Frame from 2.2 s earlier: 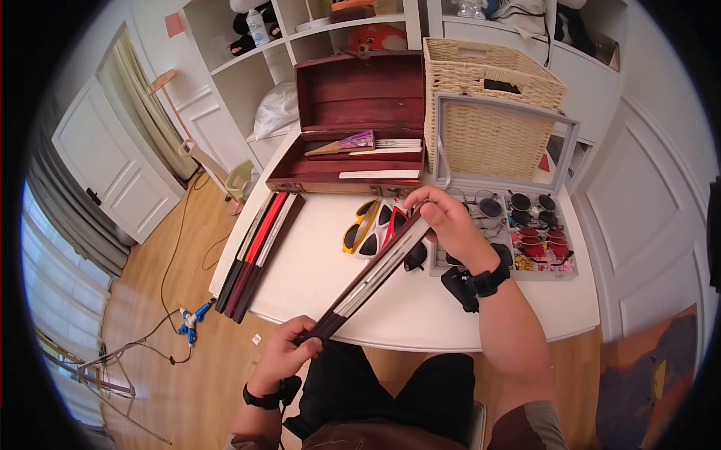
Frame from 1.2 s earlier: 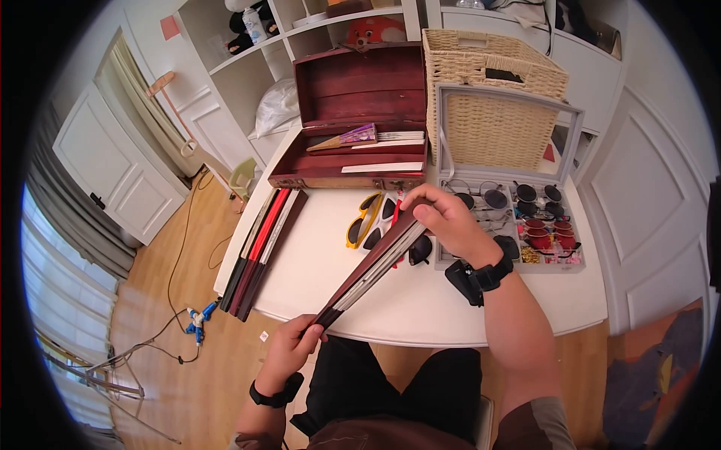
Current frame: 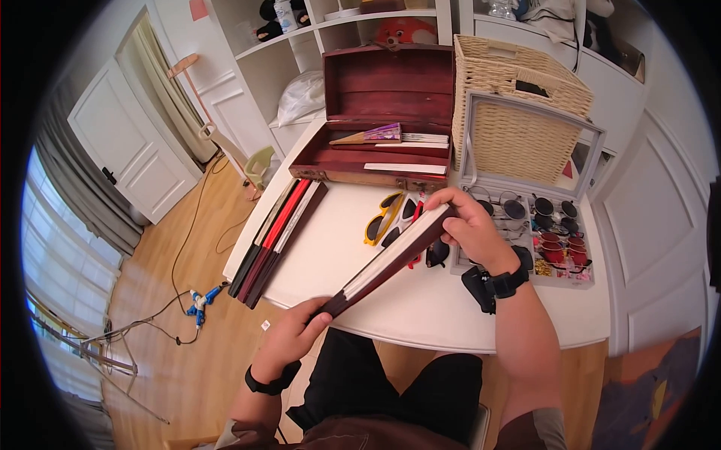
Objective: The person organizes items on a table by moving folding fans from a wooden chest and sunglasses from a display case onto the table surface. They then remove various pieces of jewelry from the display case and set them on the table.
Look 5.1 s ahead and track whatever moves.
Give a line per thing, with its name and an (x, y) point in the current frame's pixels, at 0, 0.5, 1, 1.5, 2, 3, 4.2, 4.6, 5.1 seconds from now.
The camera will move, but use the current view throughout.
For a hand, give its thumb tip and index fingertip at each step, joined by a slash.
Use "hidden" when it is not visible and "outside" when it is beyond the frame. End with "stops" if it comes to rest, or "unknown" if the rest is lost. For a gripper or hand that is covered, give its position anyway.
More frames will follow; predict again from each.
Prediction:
dark brown folding fan with white paper: (381, 267) (390, 280) (396, 294) (394, 303) (381, 302) (298, 248) stops
left hand: (331, 317)/(332, 298) (353, 330)/(358, 325) (362, 344)/(374, 353) (371, 338)/(387, 327) (371, 323)/(383, 326) (292, 270)/(287, 240) (303, 272)/(305, 240) stops
right hand: (444, 224)/(428, 206) (434, 207)/(428, 200) (432, 216)/(421, 211) (421, 230)/(410, 224) (420, 230)/(405, 229) (426, 216)/(423, 220) (423, 226)/(424, 229) stops

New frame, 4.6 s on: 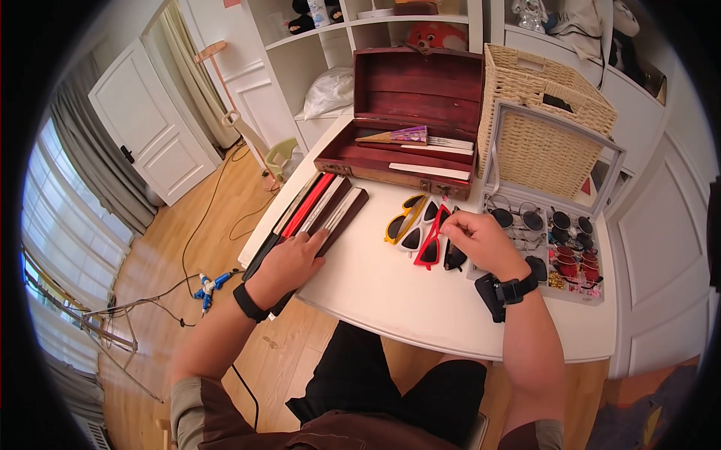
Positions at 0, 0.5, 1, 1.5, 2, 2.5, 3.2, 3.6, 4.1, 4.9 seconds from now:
dark brown folding fan with white paper: (323, 237) (324, 241) (322, 238) (323, 235) (328, 221) hidden hidden hidden hidden (316, 223)
maroon folding fan with cream paper: (403, 168) (403, 168) (403, 168) (403, 168) (403, 168) (403, 168) (419, 171) (420, 174) (417, 166) (334, 161)
left hand: (321, 262)/(323, 233) (322, 266)/(321, 234) (318, 263)/(317, 234) (317, 257)/(326, 237) (332, 262)/(334, 240) (403, 195)/(401, 186) (412, 176)/(416, 171) (413, 179)/(414, 170) (414, 162)/(413, 158) (319, 177)/(328, 155)
right hand: (446, 228)/(446, 233) (445, 230)/(446, 233) (445, 230)/(446, 233) (444, 230)/(445, 232) (456, 215)/(457, 219) (459, 211)/(461, 217) (460, 210)/(465, 221) (462, 210)/(464, 218) (459, 212)/(465, 223) (460, 211)/(460, 212)

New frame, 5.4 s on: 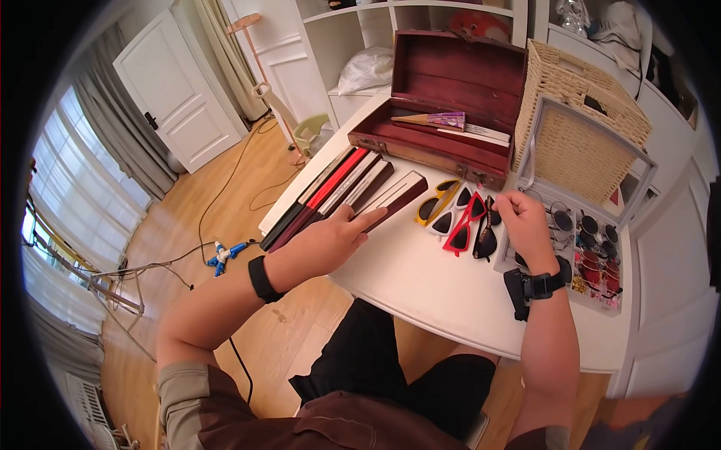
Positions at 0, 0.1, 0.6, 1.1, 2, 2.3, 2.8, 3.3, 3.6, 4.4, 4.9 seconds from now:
maroon folding fan with cream paper: (370, 217) (366, 218) (362, 218) (358, 211) (351, 218) (354, 221) (351, 213) (347, 206) stops
left hand: (362, 240)/(381, 210) (362, 238)/(381, 208) (370, 234)/(380, 202) (366, 223)/(374, 192) (344, 222)/(327, 187) (364, 239)/(358, 188) unknown

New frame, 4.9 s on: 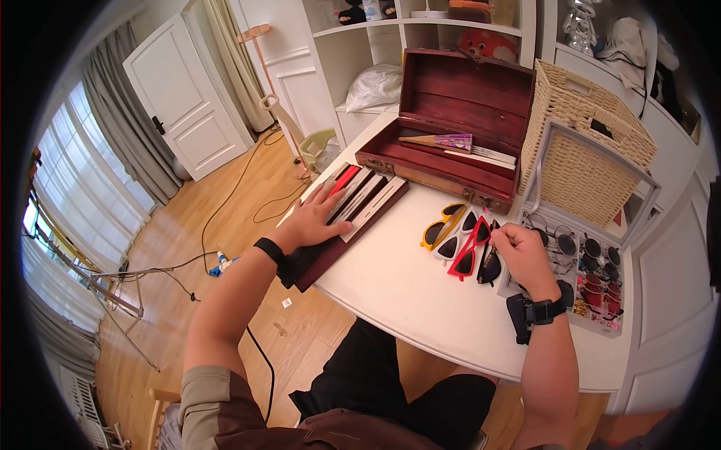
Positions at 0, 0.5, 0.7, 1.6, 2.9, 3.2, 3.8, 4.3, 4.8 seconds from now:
left hand: (352, 227)/(340, 191) (363, 230)/(360, 200) (366, 230)/(363, 200) (368, 231)/(379, 219) (313, 207)/(313, 192) (316, 206)/(312, 189) outside/(417, 446) outside outside

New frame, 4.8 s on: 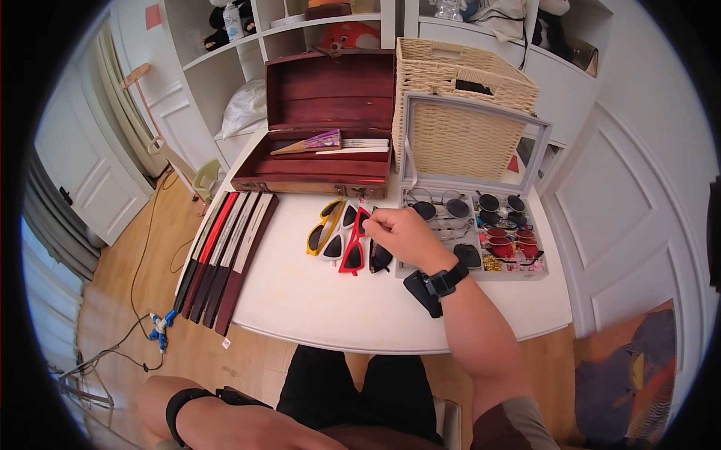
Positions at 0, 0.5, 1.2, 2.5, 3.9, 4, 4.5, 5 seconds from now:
maroon folding fan with white paper: (344, 151) (344, 151) (344, 151) (335, 121) (244, 261) (244, 261) (249, 258) (233, 233)
left hand: outside (334, 438)/(346, 416) (350, 132)/(349, 131) (339, 129)/(341, 111) (272, 236)/(258, 227) (272, 234)/(259, 222) (278, 236)/(263, 228) (240, 208)/(233, 196)

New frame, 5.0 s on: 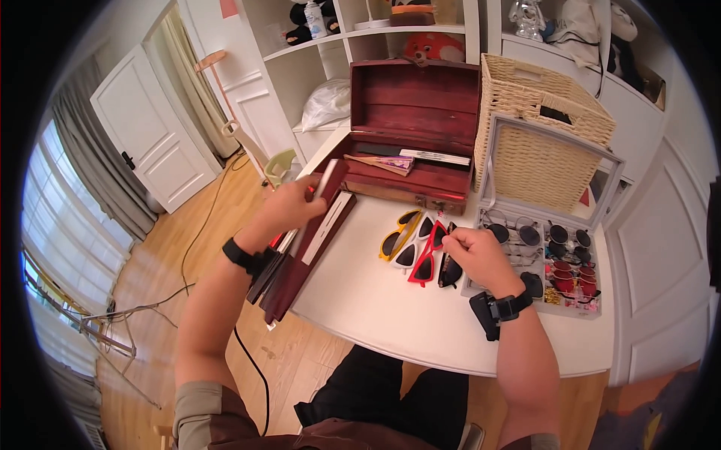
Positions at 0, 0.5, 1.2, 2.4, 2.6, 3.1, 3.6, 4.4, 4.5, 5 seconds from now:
maroon folding fan with white paper: (308, 225) (297, 241) hidden (294, 244) (294, 244) (294, 244) (294, 244) hidden hidden hidden
red folding fan with maroon ribs: hidden hidden (413, 189) (327, 133) (273, 186) (275, 225) (283, 225) hidden hidden hidden
left hand: (320, 203)/(313, 190) (331, 210)/(321, 188) (414, 189)/(402, 181) (324, 137)/(328, 137) (277, 185)/(275, 184) (287, 221)/(277, 214) (298, 207)/(289, 207) (384, 148)/(389, 147) (386, 148)/(392, 148) (388, 157)/(394, 149)

